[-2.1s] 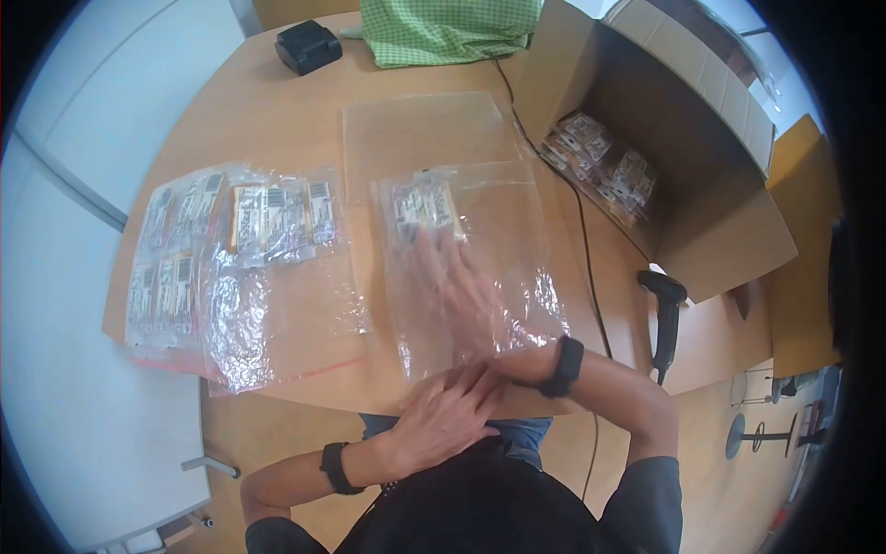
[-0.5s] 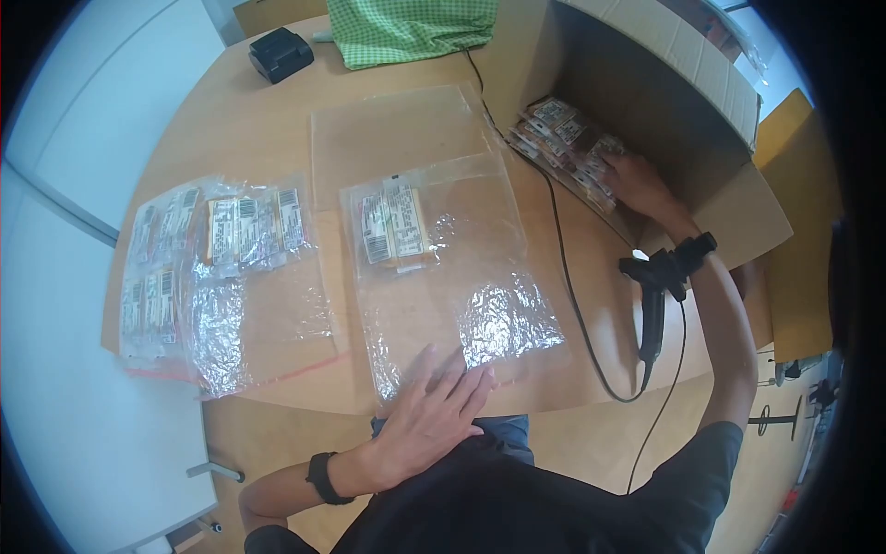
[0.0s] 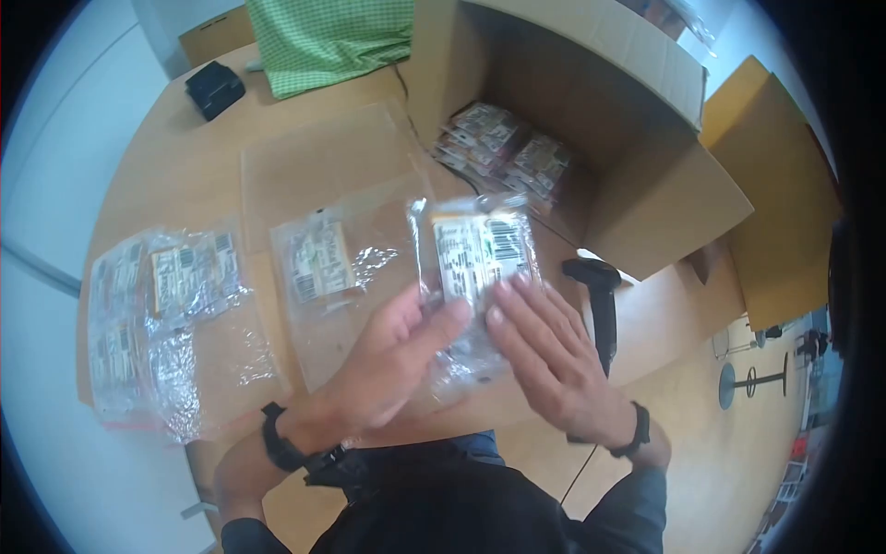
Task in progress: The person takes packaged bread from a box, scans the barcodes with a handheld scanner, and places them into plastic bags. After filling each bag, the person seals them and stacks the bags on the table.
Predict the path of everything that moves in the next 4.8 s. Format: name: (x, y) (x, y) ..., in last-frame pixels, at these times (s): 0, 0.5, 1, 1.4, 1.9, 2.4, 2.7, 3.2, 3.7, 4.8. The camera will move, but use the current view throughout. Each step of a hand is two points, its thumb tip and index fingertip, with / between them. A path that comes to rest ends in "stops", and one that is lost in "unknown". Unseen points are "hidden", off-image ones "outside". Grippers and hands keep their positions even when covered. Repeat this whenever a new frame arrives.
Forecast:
black handheld barcode scanner: (601, 294) (599, 292) (557, 316) (585, 290) (590, 296) stops
clear plastic bag with red seal strip: (367, 298) (367, 298) (367, 298) (367, 298) (367, 298) (376, 314) (380, 303) (378, 304) (375, 302) (359, 308)
packaged bread slice with barcode: (320, 259) (320, 259) (320, 259) (320, 259) (320, 259) (320, 259) (320, 259) (320, 259) (313, 261) (282, 275)
packaged bread slice with barcode: (479, 263) (487, 258) (501, 272) (460, 359) (523, 389) (418, 374) (419, 331) (388, 231) (363, 259) (363, 259)
left hand: (453, 297)/(476, 280) (466, 258)/(476, 254) (480, 301)/(479, 290) (443, 375)/(458, 362) (454, 444)/(445, 380) (345, 392)/(348, 372) (414, 448)/(402, 408) (410, 452)/(401, 413) (408, 452)/(402, 413) (307, 326)/(294, 293)
right hand: (534, 346)/(516, 301) (585, 322)/(598, 293) (558, 352)/(591, 277) (578, 313)/(602, 265) (521, 403)/(543, 364) (443, 417)/(418, 388) (429, 422)/(410, 387) (389, 324)/(374, 283) (335, 300)/(344, 249) (325, 280)/(326, 252)

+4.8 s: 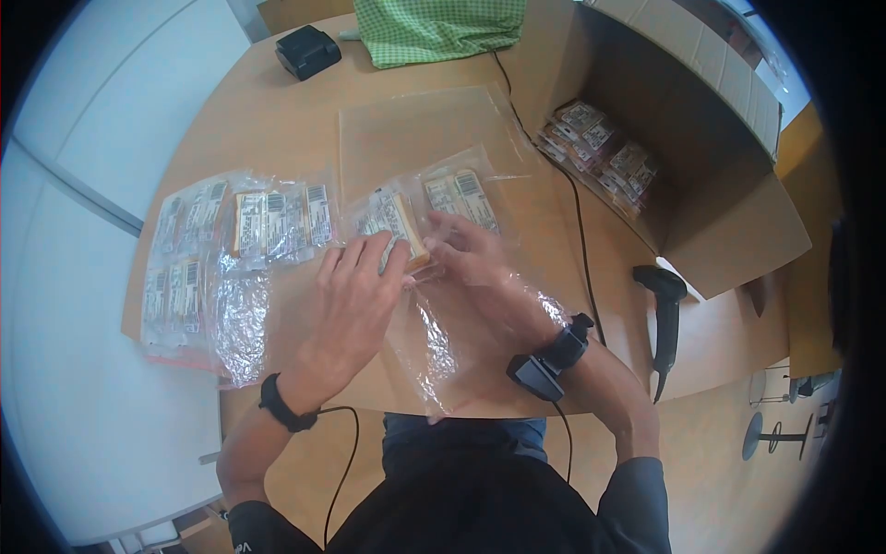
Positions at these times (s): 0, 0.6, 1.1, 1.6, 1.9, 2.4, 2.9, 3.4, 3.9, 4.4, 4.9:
clear plastic bag with red seal strip: (450, 277) (441, 286) (459, 296) (470, 286) (467, 289) (468, 282) (467, 283) (466, 284) (465, 283) (467, 287) (462, 292)
packaged bread slice with barcode: (390, 229) (389, 230) (416, 250) (414, 242) stops
packaged bread slice with barcode: hidden (409, 295) (460, 339) (478, 317) (482, 322) (480, 322) (461, 320) stops
left hand: (407, 282)/(401, 247) (385, 265)/(387, 238) (424, 299)/(398, 245) (485, 396)/(466, 343) (481, 372)/(453, 314) (480, 396)/(455, 325) (469, 382)/(454, 333) (449, 361)/(450, 342) (472, 391)/(471, 354) outside (465, 422)/(440, 356)
right hand: (429, 241)/(428, 216) (436, 285)/(430, 237) (504, 351)/(487, 293) (484, 391)/(476, 338) (480, 390)/(480, 334) (485, 377)/(487, 319) (461, 382)/(458, 328) (472, 406)/(461, 342) (470, 390)/(461, 343) (476, 390)/(462, 343) (471, 394)/(462, 343)

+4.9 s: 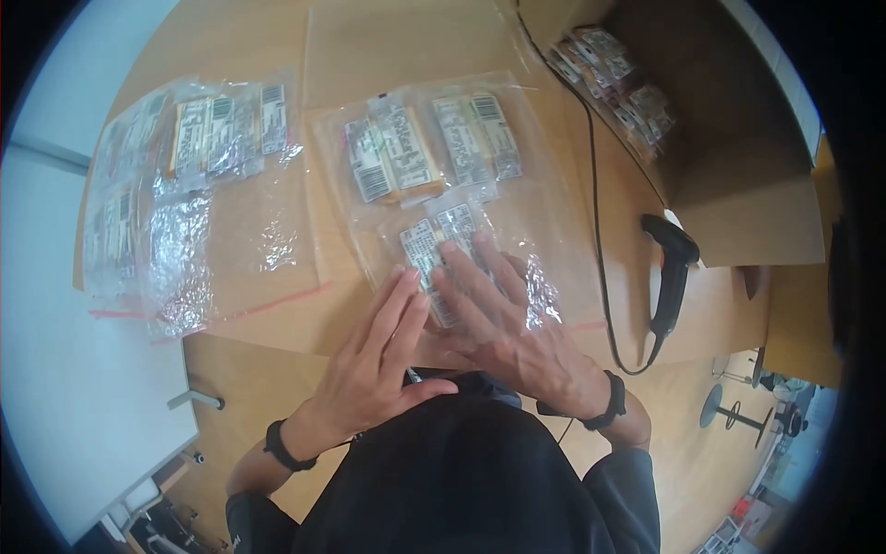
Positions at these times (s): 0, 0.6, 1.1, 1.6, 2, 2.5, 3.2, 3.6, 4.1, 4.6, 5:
black handheld barcode scanner: (674, 259) (674, 259) (674, 259) (674, 259) (674, 259) (674, 259) (674, 259) (674, 259) (674, 259) (672, 262) (633, 314)
packaged bread slice with barcode: (446, 253) (441, 257) (435, 261) (444, 253) (444, 253) (449, 254) (429, 256) (415, 249) stops
packaged bread slice with barcode: hidden hidden hidden hidden hidden hidden (637, 49) (610, 56) (581, 256) (571, 255) (578, 267)
left hand: (447, 379)/(420, 297) (420, 349)/(425, 282) (441, 344)/(427, 259) (425, 335)/(445, 291) (424, 334)/(434, 305) (405, 335)/(423, 311) (412, 342)/(428, 304) (409, 343)/(424, 305) (525, 261)/(549, 242) (559, 229)/(550, 207) (574, 244)/(563, 219)
right hand: (453, 342)/(446, 280) (471, 337)/(468, 255) (456, 333)/(455, 254) (555, 359)/(581, 324) (488, 367)/(476, 335) (465, 343)/(454, 289) (502, 381)/(506, 343) (596, 66)/(614, 52) (612, 336)/(623, 287) (662, 289)/(696, 234) (615, 351)/(677, 260)

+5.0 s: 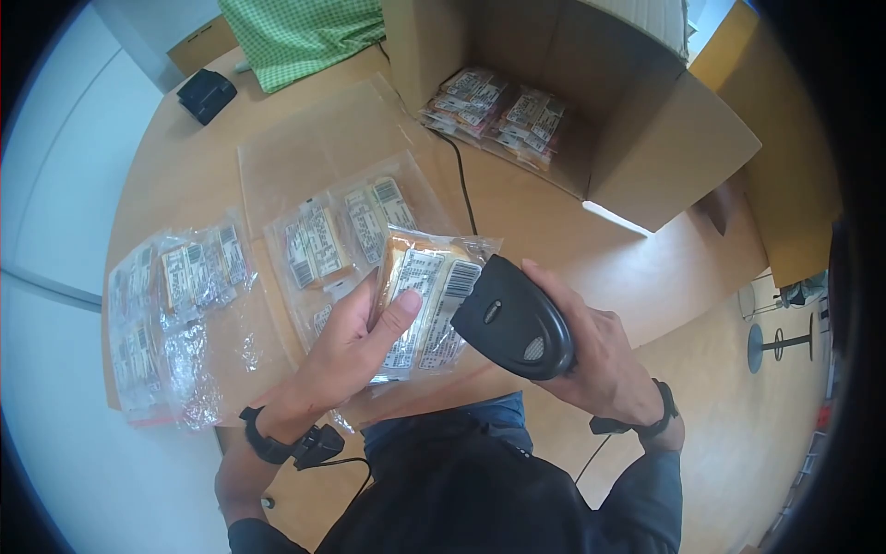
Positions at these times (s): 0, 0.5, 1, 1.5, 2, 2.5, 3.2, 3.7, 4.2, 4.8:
black handheld barcode scanner: (521, 323) (591, 230) stops
packaged bread slice with barcode: (429, 307) (406, 349) (472, 346) (447, 359) (449, 376) (444, 333) (486, 380) (457, 360) (427, 339) (421, 330)
left hand: (412, 292)/(427, 270) (364, 333)/(397, 330) (437, 393)/(420, 340) (415, 388)/(395, 310) (419, 380)/(400, 307) (426, 386)/(401, 312) (433, 320)/(412, 292) (404, 371)/(396, 318) (400, 364)/(410, 326) (403, 336)/(395, 324)
right hand: (525, 360)/(531, 260) (586, 254)/(610, 203) (502, 368)/(490, 336) (486, 383)/(456, 360) (492, 391)/(466, 365) (488, 359)/(464, 321) (513, 393)/(513, 366) (494, 378)/(478, 362) (474, 359)/(444, 325) (469, 336)/(463, 294)

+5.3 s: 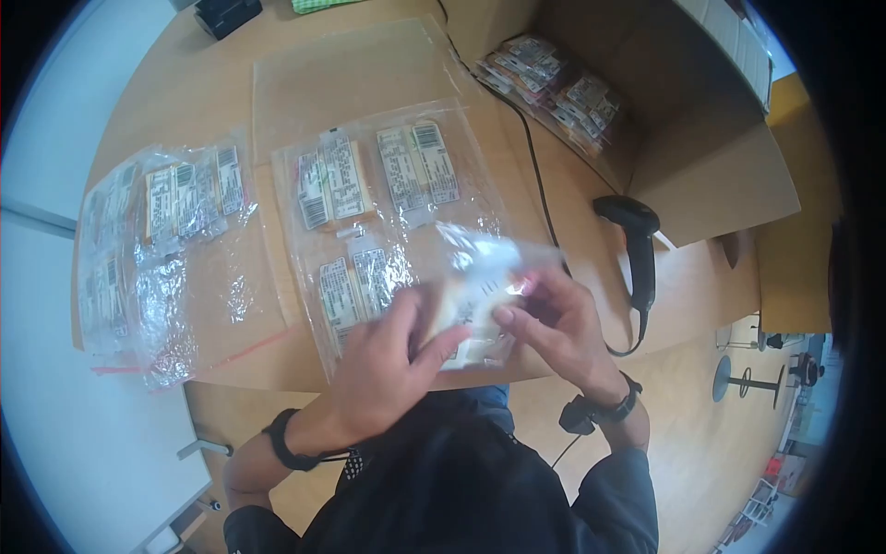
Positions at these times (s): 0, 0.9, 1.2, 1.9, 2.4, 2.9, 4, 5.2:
black handheld barcode scanner: (637, 234) (639, 233) (629, 288) (572, 321) (601, 235) (588, 225) stops
packaged bread slice with barcode: (473, 312) (485, 305) (476, 285) (478, 279) (480, 290) (475, 277) (486, 287) (456, 280)
left hand: (454, 330)/(440, 304) (455, 328)/(458, 288) (458, 311)/(454, 272) (454, 306)/(450, 261) (451, 305)/(456, 277) (446, 291)/(450, 257) (452, 302)/(459, 277) (445, 375)/(432, 310)
right hand: (505, 316)/(502, 276) (633, 260)/(651, 237) (613, 318)/(656, 254) (561, 368)/(582, 317) (592, 260)/(611, 248) (568, 304)/(614, 244) (498, 373)/(509, 332) (486, 347)/(462, 313)

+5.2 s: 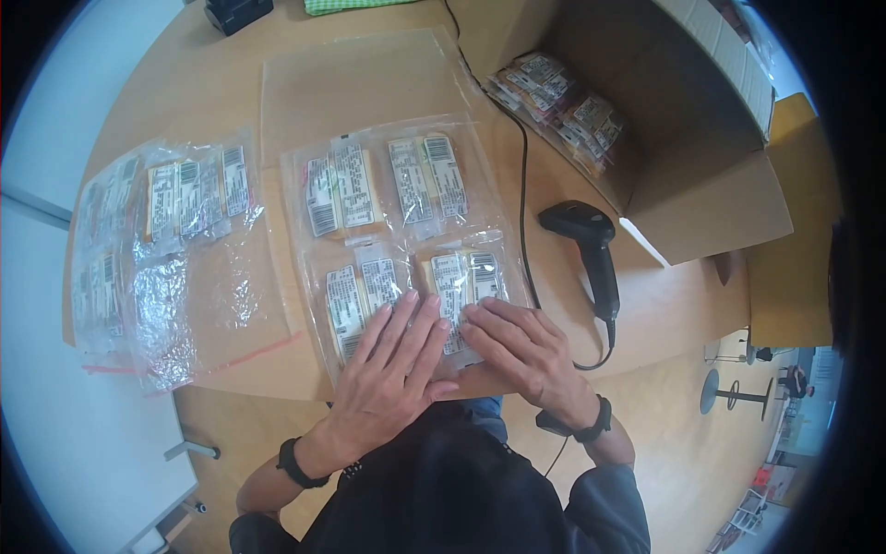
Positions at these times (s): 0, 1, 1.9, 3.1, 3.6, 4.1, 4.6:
black handheld barcode scanner: (591, 241) (591, 241) (591, 241) (591, 241) (589, 238) (540, 280) (584, 254)
left hand: (449, 386)/(440, 323) (438, 383)/(430, 328) (442, 375)/(433, 330) (409, 410)/(365, 332) (422, 404)/(372, 320) (480, 410)/(481, 343) (455, 417)/(467, 366)
right hand: (490, 359)/(469, 326) (477, 376)/(486, 329) (481, 371)/(486, 333) (476, 378)/(475, 330) (590, 264)/(617, 229) (553, 302)/(561, 224) (577, 284)/(594, 224)

